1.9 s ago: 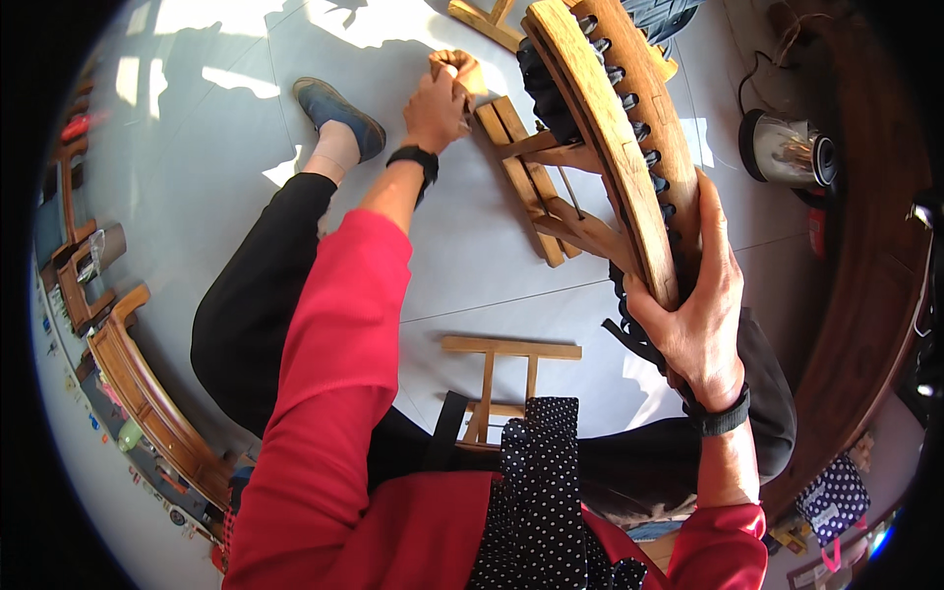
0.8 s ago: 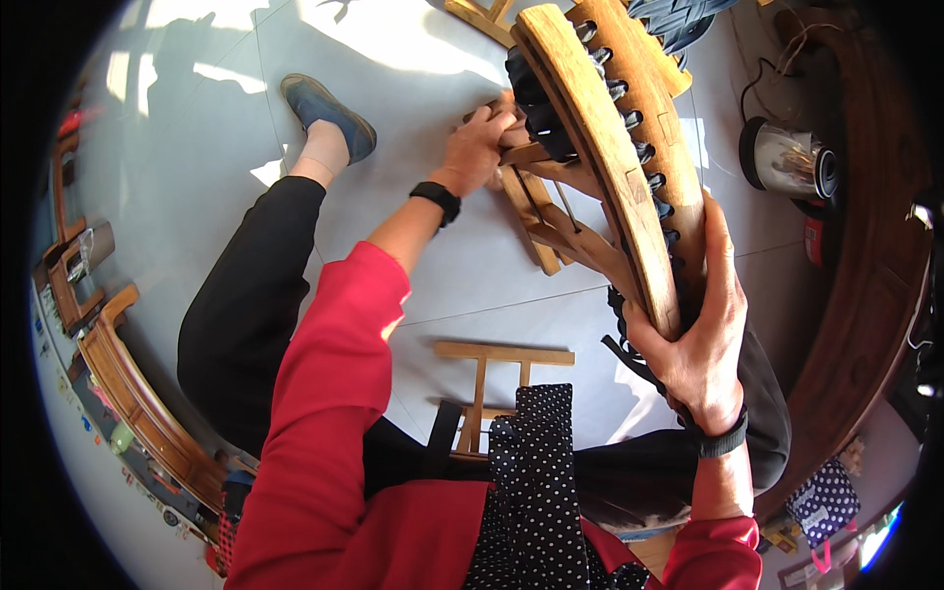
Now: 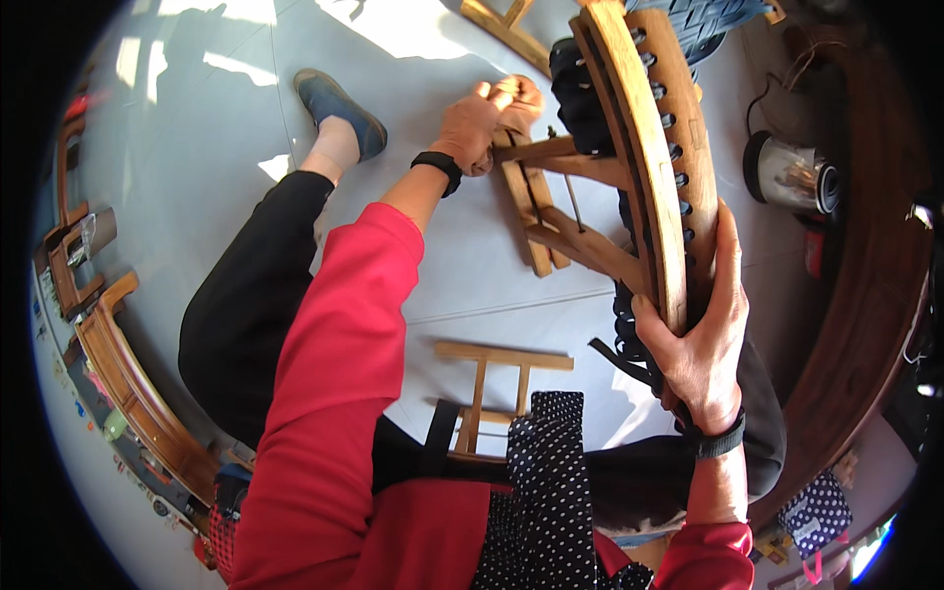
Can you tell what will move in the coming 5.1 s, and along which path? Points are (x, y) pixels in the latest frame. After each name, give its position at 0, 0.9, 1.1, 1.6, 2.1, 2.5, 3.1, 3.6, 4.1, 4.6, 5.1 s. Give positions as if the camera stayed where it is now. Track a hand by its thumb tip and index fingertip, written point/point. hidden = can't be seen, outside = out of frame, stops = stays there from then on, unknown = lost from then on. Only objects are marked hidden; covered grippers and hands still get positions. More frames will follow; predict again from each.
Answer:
wooden folding stool with dark woven seat: (619, 177) (603, 180) (559, 188) (524, 265) (510, 274) (516, 282) (564, 286) (573, 288) (577, 268) (561, 301) (595, 307)
brown cloth: (510, 108) (446, 186) (460, 291) (491, 370) (510, 348) (512, 358) (486, 333) (486, 337) stops
left hand: (492, 110)/(499, 100) (439, 211)/(448, 176) (455, 303)/(458, 277) (497, 375)/(495, 353) (503, 353)/(522, 326) (499, 363)/(520, 331) (491, 340)/(482, 314) (491, 347)/(483, 319) (484, 344)/(483, 314) (489, 352)/(492, 325) (485, 349)/(485, 322)
right hand: (648, 301)/(717, 201) (619, 275)/(692, 184) (570, 280)/(655, 188) (530, 333)/(603, 262) (517, 348)/(590, 271) (516, 353)/(596, 263) (544, 344)/(636, 270) (556, 347)/(647, 265) (604, 304)/(627, 260) (533, 354)/(635, 270) (569, 349)/(626, 307)

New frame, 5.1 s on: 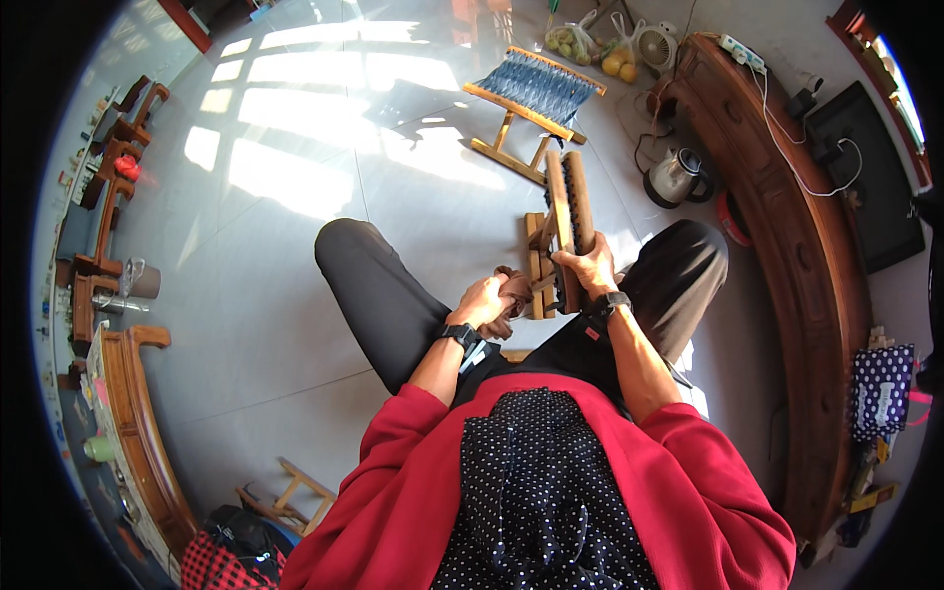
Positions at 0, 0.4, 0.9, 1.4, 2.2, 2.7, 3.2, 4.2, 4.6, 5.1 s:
wooden folding stool with dark woven seat: (561, 233) (574, 238) (568, 237) (569, 237) (525, 233) (531, 222) (544, 220) (566, 226) (580, 226) (585, 249)
brown cloth: (509, 298) (512, 298) (508, 297) (491, 289) (462, 310) (493, 308) (509, 300) (462, 271) (463, 277) (453, 288)
left hand: (508, 298)/(506, 289) (510, 297)/(507, 285) (513, 300)/(509, 287) (493, 287)/(484, 275) (465, 288)/(458, 276) (508, 288)/(501, 268) (525, 292)/(517, 279) (458, 259)/(449, 247) (458, 261)/(449, 251) (448, 269)/(437, 261)
right hand: (554, 255)/(581, 240) (603, 231)/(593, 240) (587, 234)/(574, 248) (581, 239)/(576, 247) (575, 258)/(559, 259) (553, 246)/(538, 246) (528, 259)/(526, 247) (584, 239)/(568, 237) (605, 232)/(591, 230) (617, 216)/(608, 213)

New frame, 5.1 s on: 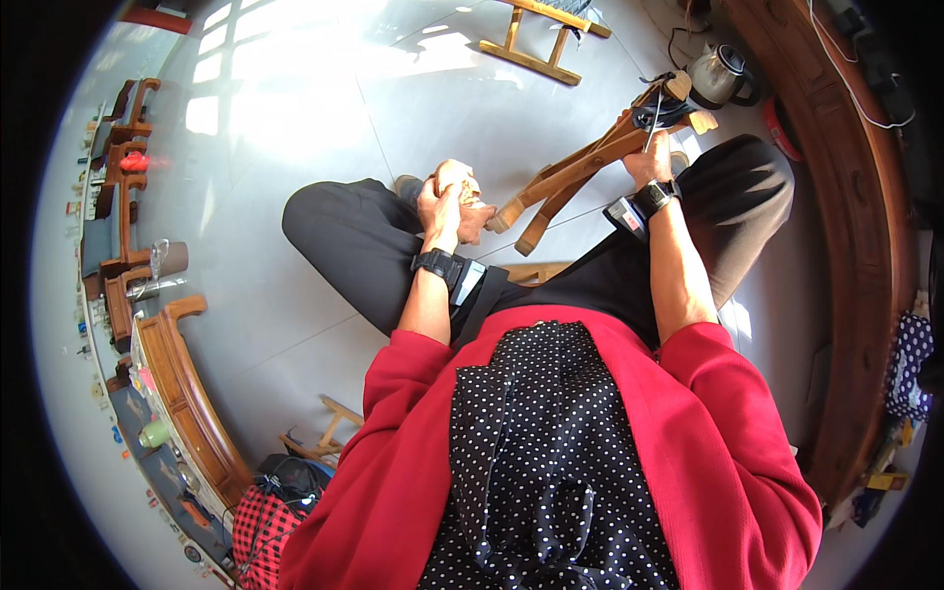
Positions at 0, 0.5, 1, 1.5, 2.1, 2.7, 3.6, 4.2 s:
wooden folding stool with dark woven seat: (612, 147) (584, 155) (590, 154) (604, 148) (593, 156) (589, 163) stops
brown cloth: (465, 201) (448, 192) (445, 186) (561, 194) (524, 186) (517, 195) (515, 198) (519, 206)
left hand: (456, 181)/(444, 173) (439, 179)/(429, 171) (432, 172)/(426, 168) (564, 234)/(558, 187) (494, 182)/(489, 166) (489, 192)/(487, 174) stops
right hand: (647, 110)/(635, 106) (636, 126)/(619, 127) (599, 137)/(597, 148) (554, 172)/(544, 172) (520, 163)/(528, 159) (506, 180)/(508, 185) (503, 175)/(508, 185) (505, 184)/(501, 192)

